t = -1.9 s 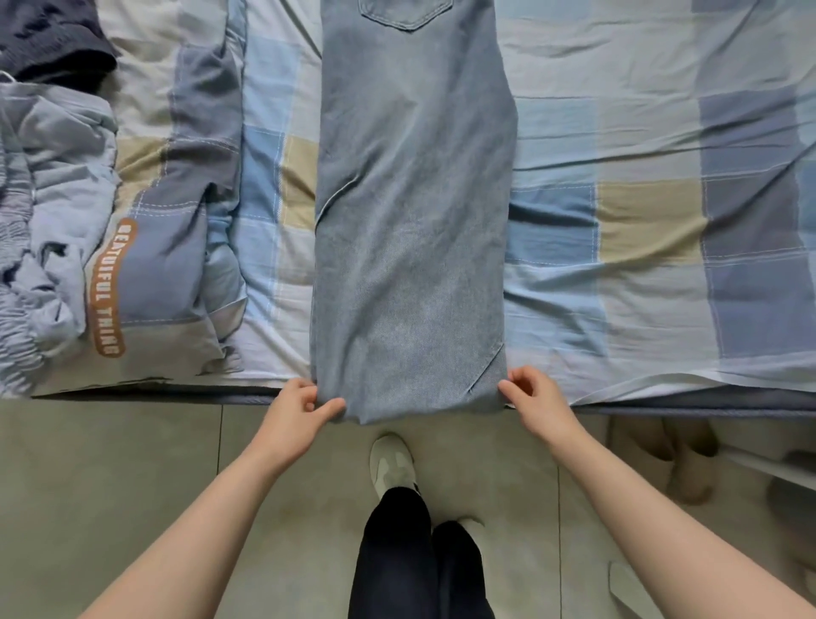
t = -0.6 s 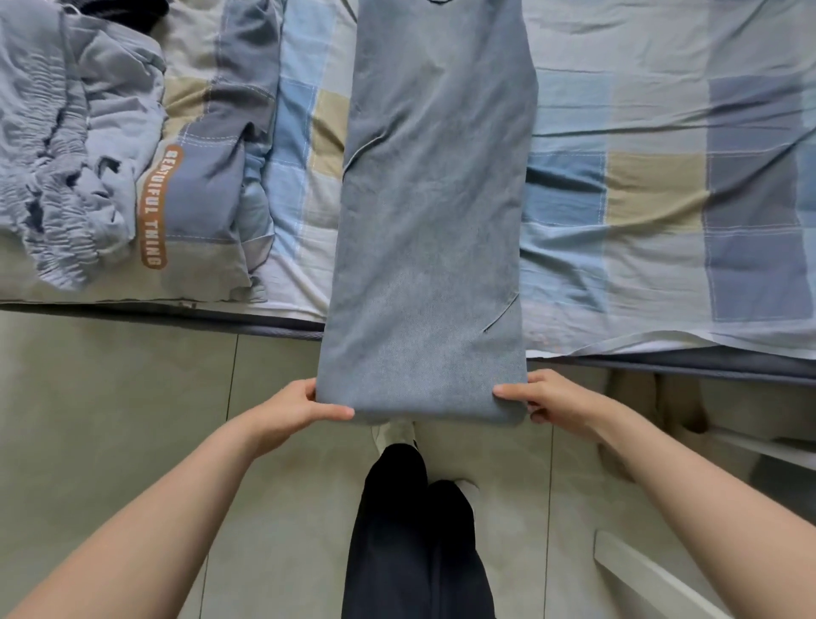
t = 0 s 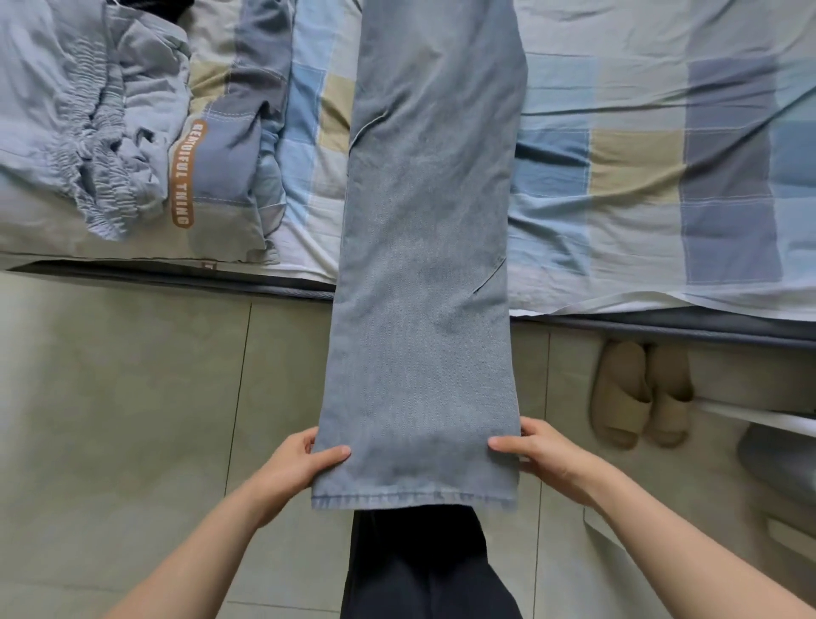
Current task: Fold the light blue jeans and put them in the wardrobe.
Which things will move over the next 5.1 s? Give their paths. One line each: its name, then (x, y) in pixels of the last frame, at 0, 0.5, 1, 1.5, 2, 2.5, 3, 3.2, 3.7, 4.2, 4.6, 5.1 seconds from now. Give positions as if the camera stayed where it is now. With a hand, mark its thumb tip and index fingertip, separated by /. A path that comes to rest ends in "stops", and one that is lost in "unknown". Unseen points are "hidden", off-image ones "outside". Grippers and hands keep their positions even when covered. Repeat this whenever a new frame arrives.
light blue jeans: (427, 230) (440, 116) (436, 106) (437, 94) (453, 131) (447, 48) (445, 57) (443, 61) (451, 43) (453, 40) (443, 19) (434, 45)
left hand: (352, 452)/(354, 441) (321, 346)/(335, 338) (357, 295)/(348, 290) (351, 285)/(357, 283) (351, 334)/(338, 296) (368, 75)/(363, 80) (373, 194)/(371, 180) (386, 149)/(353, 123) (500, 82)/(490, 74) (480, 97)/(488, 92) (492, 65)/(492, 62) (484, 66)/(480, 58)
right hand: (486, 446)/(476, 430) (529, 352)/(515, 349) (521, 261)/(516, 274) (501, 285)/(502, 293) (547, 333)/(566, 319) (594, 59)/(571, 84) (516, 192)/(525, 186) (527, 190)/(528, 189) (523, 108)/(522, 116) (520, 95)/(525, 98) (486, 88)/(511, 87) (506, 43)/(492, 74)

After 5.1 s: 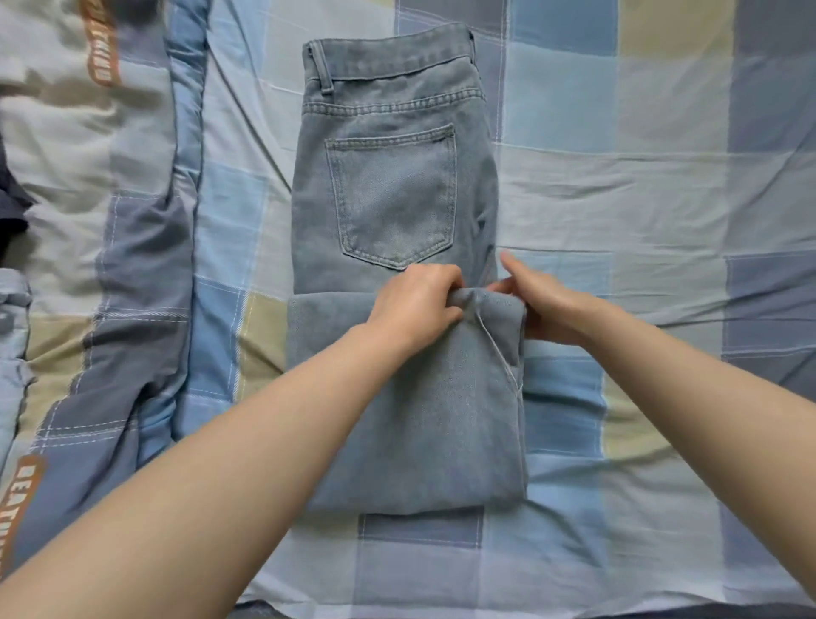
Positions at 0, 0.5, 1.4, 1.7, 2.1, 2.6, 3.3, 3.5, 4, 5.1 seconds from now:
light blue jeans: (395, 262) (401, 278) (402, 288) (417, 416) (380, 264) (398, 306) (402, 305) (398, 302) (464, 398) hidden
left hand: (464, 309)/(458, 290) (296, 335)/(352, 328) (325, 370)/(368, 364) (311, 368)/(322, 363) (309, 315)/(299, 308) (312, 366)/(312, 353) (302, 320)/(276, 316) (305, 258)/(297, 278) (292, 313)/(322, 358) unknown
right hand: (493, 260)/(475, 307) (511, 344)/(455, 339) (495, 366)/(440, 340) (489, 365)/(475, 360) (460, 287)/(472, 294) (501, 356)/(511, 333) (519, 263)/(510, 293) (502, 277)/(490, 296) (652, 356)/(594, 359) unknown

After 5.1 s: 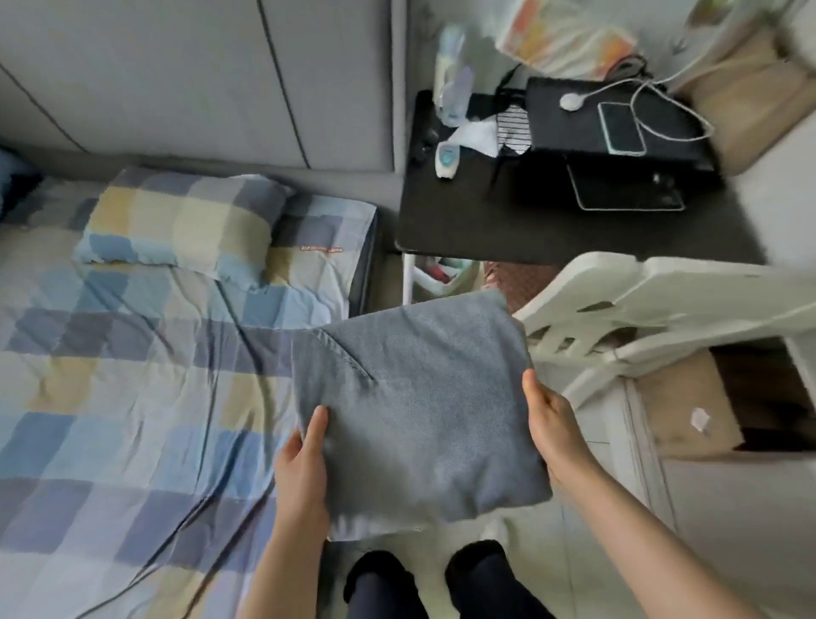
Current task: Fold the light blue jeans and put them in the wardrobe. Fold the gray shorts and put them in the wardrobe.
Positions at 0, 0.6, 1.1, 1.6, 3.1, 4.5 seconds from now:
light blue jeans: (421, 415) outside outside outside outside hidden
left hand: (324, 410)/(331, 422) (716, 397)/(698, 405) outside outside outside outside
right hand: (527, 369)/(507, 401) outside outside outside outside outside

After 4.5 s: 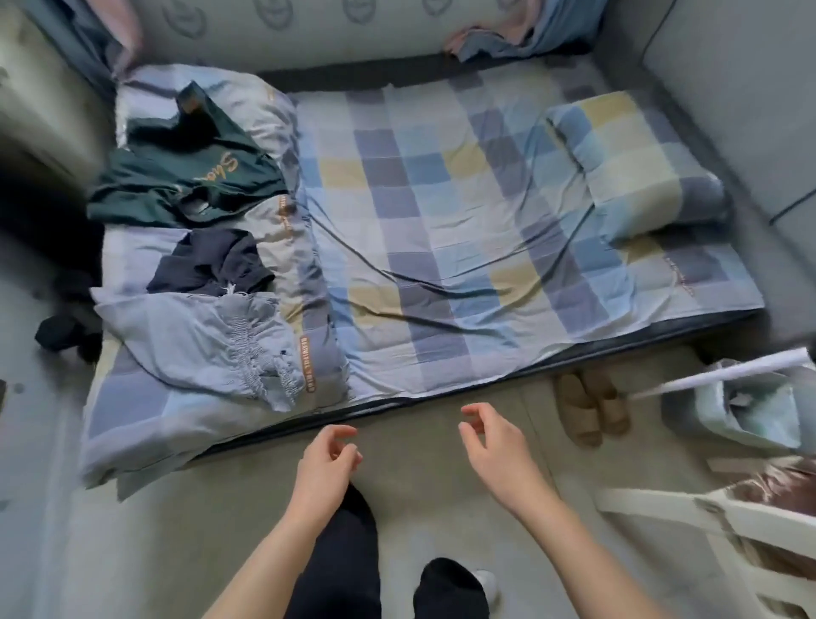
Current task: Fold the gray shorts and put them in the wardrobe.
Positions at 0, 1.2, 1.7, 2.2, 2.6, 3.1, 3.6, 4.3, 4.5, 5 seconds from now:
gray shorts: (210, 345) (192, 321) (137, 296) (102, 261) (183, 241) (296, 233) (449, 197) (464, 159) (457, 173) (445, 229)
left hand: (350, 455)/(360, 438) (272, 397)/(266, 389) (207, 360)/(217, 342) (40, 305)/(50, 270) (52, 236)/(104, 254) (179, 225)/(171, 212) (316, 201)/(311, 217) (335, 164)/(339, 160) (352, 223)/(341, 220) (345, 212)/(339, 210)
right hand: (464, 427)/(462, 416) (288, 373)/(276, 373) (224, 326)/(200, 317) (238, 223)/(202, 201) (330, 199)/(340, 205) (416, 200)/(431, 200) (569, 176)/(555, 175) (558, 138)/(577, 128) (565, 186)/(580, 176) (515, 178)/(512, 174)

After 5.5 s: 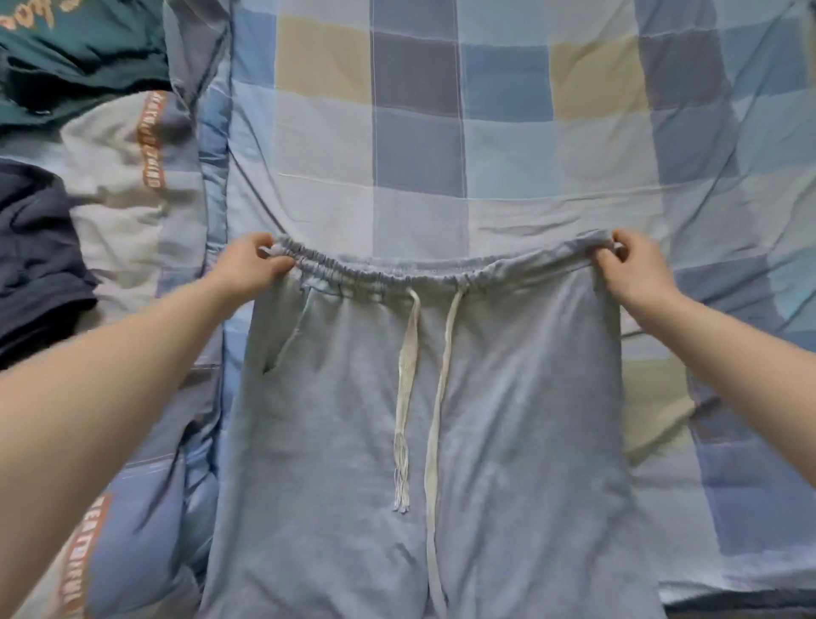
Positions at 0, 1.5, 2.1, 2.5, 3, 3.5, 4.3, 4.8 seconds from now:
gray shorts: (431, 428) (431, 371) (439, 375) (431, 359) (446, 354) (417, 349) (332, 388) (318, 380)
left hand: (293, 260)/(283, 255) (434, 320)/(433, 345) (416, 320)/(432, 275) (507, 424)/(505, 393) (597, 421)/(585, 412) (568, 452)/(573, 453) (257, 516)/(241, 524) (232, 506)/(212, 460)
right hand: (600, 250)/(594, 255) (480, 436)/(442, 401) (564, 421)/(569, 378) (604, 461)/(610, 448) (638, 471)/(657, 490) (551, 240)/(555, 249) (318, 215)/(324, 220) (299, 204)/(304, 197)

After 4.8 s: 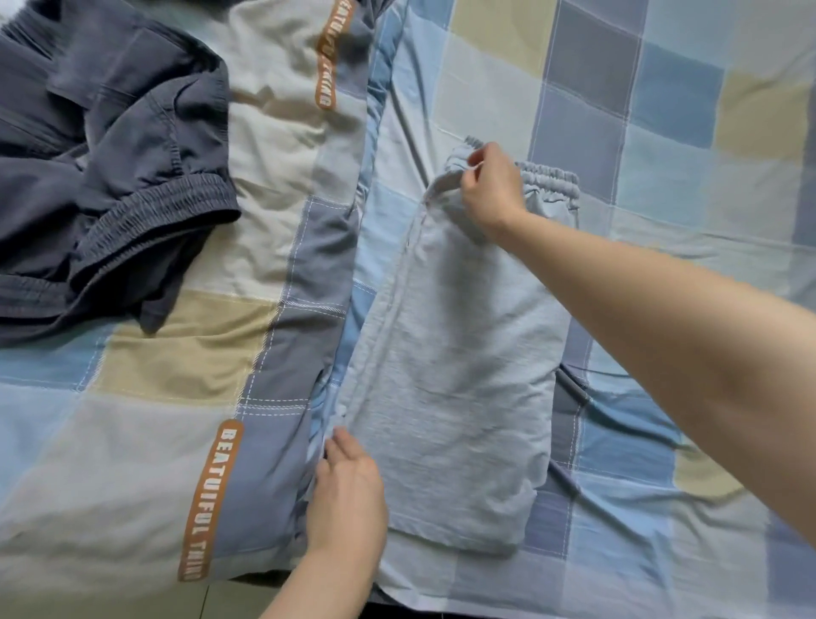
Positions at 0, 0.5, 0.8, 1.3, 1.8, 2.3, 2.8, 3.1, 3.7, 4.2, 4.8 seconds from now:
gray shorts: (459, 357) (463, 359) (460, 311) (472, 306) (491, 353) (490, 345) (490, 341) (478, 355) (484, 350) (474, 339) (472, 335)
left hand: (350, 466)/(330, 414) (381, 356)/(361, 353) (378, 356)/(375, 366) (364, 395)/(360, 360) (390, 480)/(394, 498) (399, 433)/(397, 459) (419, 452)/(414, 461) (371, 477)/(360, 513) (555, 499)/(548, 435) (495, 501)/(501, 516) (383, 428)/(427, 426)
right hand: (476, 167)/(475, 161) (471, 174)/(486, 172) (522, 68)/(532, 53) (542, 395)/(542, 394) (597, 456)/(602, 466) (582, 425)/(563, 451) (570, 489)/(560, 493) (573, 538)/(588, 561) (564, 440)/(571, 451) (550, 467)/(512, 446) (530, 456)/(496, 438)

